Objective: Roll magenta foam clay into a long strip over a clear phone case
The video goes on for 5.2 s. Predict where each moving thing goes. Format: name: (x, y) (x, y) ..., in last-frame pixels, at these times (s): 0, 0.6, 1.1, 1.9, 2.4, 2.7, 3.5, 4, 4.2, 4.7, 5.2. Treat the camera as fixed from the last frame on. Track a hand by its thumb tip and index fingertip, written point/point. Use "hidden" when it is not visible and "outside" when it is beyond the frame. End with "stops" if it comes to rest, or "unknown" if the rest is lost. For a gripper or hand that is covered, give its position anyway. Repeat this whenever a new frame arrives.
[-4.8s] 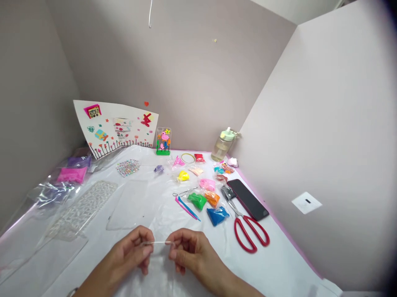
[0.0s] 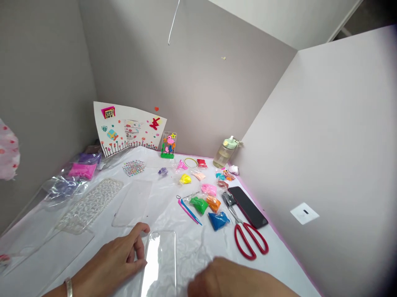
clear phone case: (159, 266) (156, 250) (159, 243) (156, 249) stops
bag of green clay: (199, 205) (199, 205) (199, 205) (197, 201) (188, 217) (172, 245) (170, 245) (169, 253) (169, 252) (170, 251) (174, 238)
left hand: (140, 260)/(151, 238) (147, 234)/(147, 214) (148, 226)/(145, 210) (146, 231)/(144, 217) (145, 235)/(147, 227) (155, 241)/(155, 243) (156, 244)/(166, 229) (160, 259)/(167, 250) (160, 254)/(164, 254) (160, 258)/(165, 252) unknown

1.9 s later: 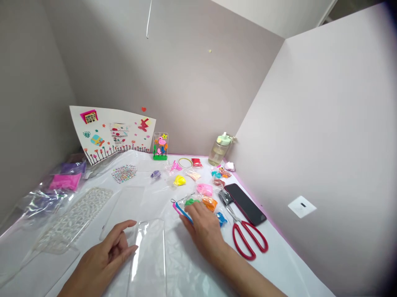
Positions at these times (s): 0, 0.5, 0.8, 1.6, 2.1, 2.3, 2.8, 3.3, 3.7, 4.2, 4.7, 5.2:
bag of green clay: (192, 204) (182, 223) (164, 256) (160, 258) (159, 268) (159, 267) (160, 266) (163, 252) (195, 209) (190, 212) stops
bag of peach clay: (193, 175) (193, 175) (193, 175) (193, 175) (193, 175) (193, 175) (193, 175) (193, 175) (193, 175) (194, 175) (172, 208) (159, 238)
left hand: (135, 243)/(134, 227) (135, 248)/(137, 238) (144, 255)/(146, 256) (145, 258)/(157, 239) (150, 275)/(158, 263) (150, 270)/(155, 268) (150, 274)/(157, 265) unknown
right hand: (182, 218)/(184, 221) (183, 227)/(180, 214) (170, 267)/(159, 251) (164, 265)/(161, 252) (160, 278)/(157, 263) (159, 278)/(157, 263) (157, 281)/(159, 257) (164, 258)/(165, 241) (199, 207)/(199, 204) (193, 178)/(196, 174) (175, 214)/(173, 196) (166, 244)/(163, 228)

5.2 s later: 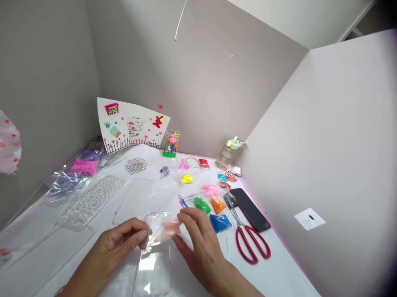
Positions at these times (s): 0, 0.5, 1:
bag of peach clay: (169, 229) (157, 239) (157, 244)
left hand: (148, 229)/(144, 244) (162, 260)/(154, 274) (159, 254)/(150, 266)
right hand: (176, 234)/(176, 219) (157, 281)/(164, 264) (180, 230)/(179, 242)

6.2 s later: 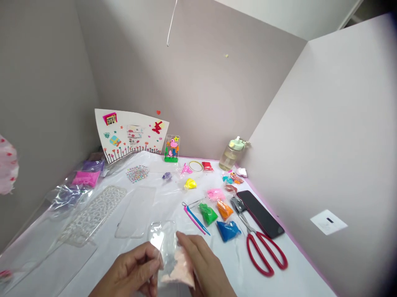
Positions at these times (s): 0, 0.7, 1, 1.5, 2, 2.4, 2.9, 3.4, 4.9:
bag of peach clay: (177, 266) (173, 261) (171, 261) (178, 258) (177, 263) (176, 263) (173, 255) (174, 253) (198, 262)
left hand: (162, 258)/(157, 275) (155, 244)/(152, 264) (154, 248)/(150, 260) (157, 265)/(149, 262) (159, 254)/(154, 267) (158, 253)/(153, 263) (157, 254)/(154, 266) (160, 271)/(162, 270) unknown
right hand: (186, 272)/(176, 235) (177, 262)/(175, 244) (177, 263)/(174, 244) (181, 252)/(179, 248) (180, 256)/(179, 254) (179, 255)/(178, 254) (184, 253)/(184, 241) (178, 270)/(181, 284) (101, 200)/(101, 207)

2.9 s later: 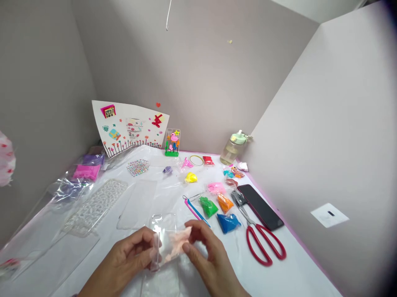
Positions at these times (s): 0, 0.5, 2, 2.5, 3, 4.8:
bag of peach clay: (174, 245) (175, 243) (201, 250) stops
clear plastic bag with purple clay: (68, 189) (68, 189) hidden (66, 191) (67, 187) (80, 189)
left hand: (158, 244)/(155, 255) (161, 260)/(163, 259) unknown
right hand: (185, 244)/(185, 232) (179, 259)/(182, 273) (102, 192)/(102, 199) (63, 178)/(79, 185) (75, 172)/(81, 175) (98, 164)/(104, 163)

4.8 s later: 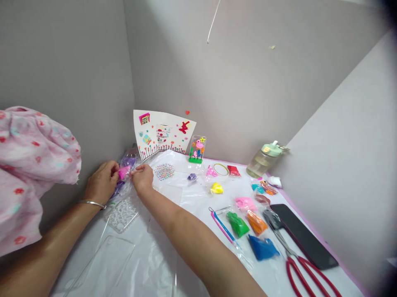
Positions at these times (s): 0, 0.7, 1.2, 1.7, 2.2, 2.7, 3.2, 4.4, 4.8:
large pack of magenta clay: (123, 173) (125, 172) (119, 167) (146, 185) (181, 209) (195, 251) (184, 275) hidden hidden
small bag of magenta clay: (211, 172) (211, 172) (211, 172) (211, 172) (211, 172) (217, 251) (220, 251) (209, 260) (203, 263)
clear plastic bag with purple clay: (119, 189) (121, 189) (116, 189) (113, 191) (108, 193) stops
left hand: (123, 171)/(121, 169) (129, 174)/(124, 170) (111, 161)/(117, 157) unknown
right hand: (131, 165)/(135, 165) (131, 167)/(135, 168) (132, 168)/(136, 169) (182, 165)/(184, 162) (207, 170)/(208, 170) (214, 237)/(224, 244) (231, 237)/(228, 254) (223, 264)/(216, 273) (210, 282)/(214, 271)

